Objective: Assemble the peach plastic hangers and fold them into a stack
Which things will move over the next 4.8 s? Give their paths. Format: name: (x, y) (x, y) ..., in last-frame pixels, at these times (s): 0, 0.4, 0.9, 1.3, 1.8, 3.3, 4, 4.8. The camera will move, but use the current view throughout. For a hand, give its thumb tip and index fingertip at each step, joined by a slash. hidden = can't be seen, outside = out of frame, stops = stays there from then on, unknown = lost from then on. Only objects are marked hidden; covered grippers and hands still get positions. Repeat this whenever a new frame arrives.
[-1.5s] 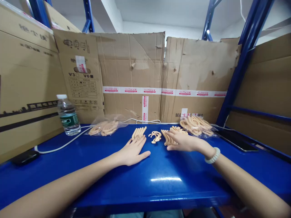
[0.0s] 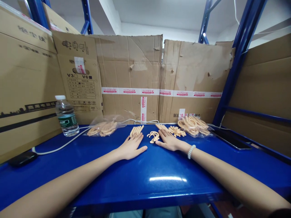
right hand: (155, 142)/(159, 131) (164, 130)/(162, 120) (178, 144)/(171, 132) (174, 140)/(170, 132) (171, 135)/(168, 129) (154, 128)/(153, 128) (157, 126)/(156, 127) (159, 127)/(158, 127)

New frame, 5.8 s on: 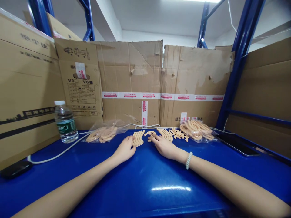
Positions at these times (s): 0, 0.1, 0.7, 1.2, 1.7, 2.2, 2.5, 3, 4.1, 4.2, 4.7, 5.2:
peach plastic hanger hook: (152, 134) (152, 134) (152, 134) (155, 130) (158, 128) (161, 150) (160, 155) (162, 156) (160, 141) (160, 140) (158, 141) (157, 142)
peach plastic hanger arm: (141, 138) (141, 138) (141, 138) (141, 138) (144, 133) (143, 134) (135, 135) (136, 136) (135, 145) (135, 145) (135, 149) (137, 151)
left hand: (133, 146)/(136, 140) (133, 145)/(136, 140) (131, 145)/(136, 142) (134, 140)/(136, 141) (145, 142)/(147, 142) (146, 145)/(141, 134) (145, 146)/(142, 141) (148, 148)/(143, 143) (151, 153)/(147, 152) (152, 154)/(147, 152) (153, 155)/(147, 155) (154, 158)/(148, 158)
right hand: (157, 144)/(148, 137) (157, 144)/(148, 139) (158, 145)/(149, 139) (158, 133)/(154, 127) (161, 130)/(159, 127) (160, 135)/(163, 142) (157, 152)/(154, 148) (157, 147)/(156, 146) (153, 154)/(155, 151) (154, 150)/(155, 149) (154, 149)/(155, 150) (151, 152)/(155, 152)

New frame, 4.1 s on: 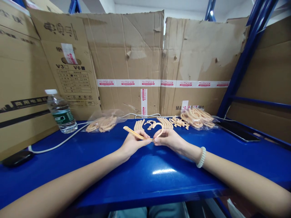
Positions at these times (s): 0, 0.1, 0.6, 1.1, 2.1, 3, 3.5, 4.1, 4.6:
peach plastic hanger hook: (160, 129) (160, 128) (158, 129) (158, 130) (160, 131) (151, 126) (147, 128) (145, 132) (146, 135)
peach plastic hanger arm: (135, 134) (135, 134) (135, 137) (137, 139) (136, 134) (137, 132) stops
peach plastic hanger arm: (161, 122) (161, 122) (161, 122) (161, 122) (161, 122) (162, 121) (162, 120) (156, 124) (159, 125)
left hand: (152, 141)/(147, 140) (152, 141)/(148, 140) (153, 142)/(148, 143) (154, 145)/(148, 145) (154, 142)/(148, 142) (154, 140)/(145, 135) (152, 137)/(145, 135) (154, 140)/(147, 136) (152, 141)/(145, 132)
right hand: (154, 142)/(155, 139) (154, 138)/(155, 137) (154, 137)/(155, 138) (152, 140)/(155, 140) (151, 140)/(155, 140) (164, 128)/(161, 128) (165, 116)/(163, 118) (157, 133)/(160, 121) (152, 140)/(152, 135)

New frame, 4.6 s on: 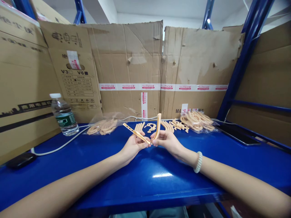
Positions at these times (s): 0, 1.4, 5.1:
peach plastic hanger hook: (146, 138) (144, 120) (152, 131)
peach plastic hanger arm: (136, 133) (129, 128) (140, 139)
peach plastic hanger arm: (158, 128) (159, 129) (165, 139)
left hand: (152, 144)/(145, 135) (141, 130)/(137, 129) unknown
right hand: (151, 143)/(152, 138) (163, 128)/(165, 125) unknown

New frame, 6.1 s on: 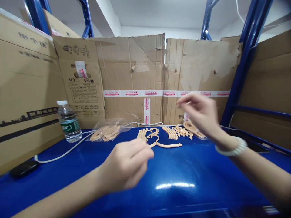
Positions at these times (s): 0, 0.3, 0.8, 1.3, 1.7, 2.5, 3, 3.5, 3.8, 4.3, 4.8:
peach plastic hanger hook: (155, 131) (155, 131) (153, 130) (162, 126) (158, 143) (161, 136) (162, 135) (161, 136) (161, 138) (162, 138) (163, 139)
peach plastic hanger arm: (145, 134) (145, 134) (145, 134) (145, 135) (147, 128) (142, 139) (140, 145) (140, 147) (139, 147) (142, 153) (142, 151)
left hand: (142, 164)/(152, 162) (136, 138)/(142, 141) (136, 140)/(140, 141) (137, 139)/(140, 142) (146, 137)/(151, 138) (154, 148)/(147, 147) (154, 150)/(147, 152) (154, 151)/(148, 152) (154, 151)/(147, 153) (156, 154)/(150, 156) (157, 153)/(151, 155)
right hand: (171, 110)/(167, 108) (159, 131)/(155, 132) (153, 132)/(153, 134) (160, 126)/(162, 129) (160, 137)/(161, 139) (158, 148)/(164, 141) (159, 145)/(159, 147) (158, 147)/(158, 148) (158, 147)/(158, 149) (157, 150)/(159, 149) (157, 150)/(160, 149)

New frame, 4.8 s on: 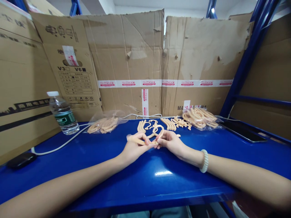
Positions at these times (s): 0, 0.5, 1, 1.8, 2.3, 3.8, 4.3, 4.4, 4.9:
peach plastic hanger hook: (161, 130) (159, 130) (152, 128) (149, 128) (149, 128) (146, 134) (146, 136) (146, 136) (143, 137)
peach plastic hanger arm: (139, 142) (138, 134) (136, 132) (136, 133) (136, 132) (137, 136) (136, 137) stops
peach plastic hanger arm: (166, 124) (166, 124) (165, 123) (166, 123) (161, 124) (149, 133) (163, 128) (163, 128) (167, 123)
left hand: (155, 144)/(148, 146) (153, 142)/(147, 136) (154, 143)/(151, 139) (153, 141)/(150, 138) (154, 141)/(150, 138) (155, 145)/(153, 142) stops
right hand: (154, 140)/(158, 140) (153, 141)/(155, 139) (165, 124)/(163, 125) (168, 124)/(165, 126) (168, 119)/(168, 119) (154, 140)/(156, 139) (155, 143)/(155, 136) (155, 143)/(155, 135) (157, 139)/(157, 135)

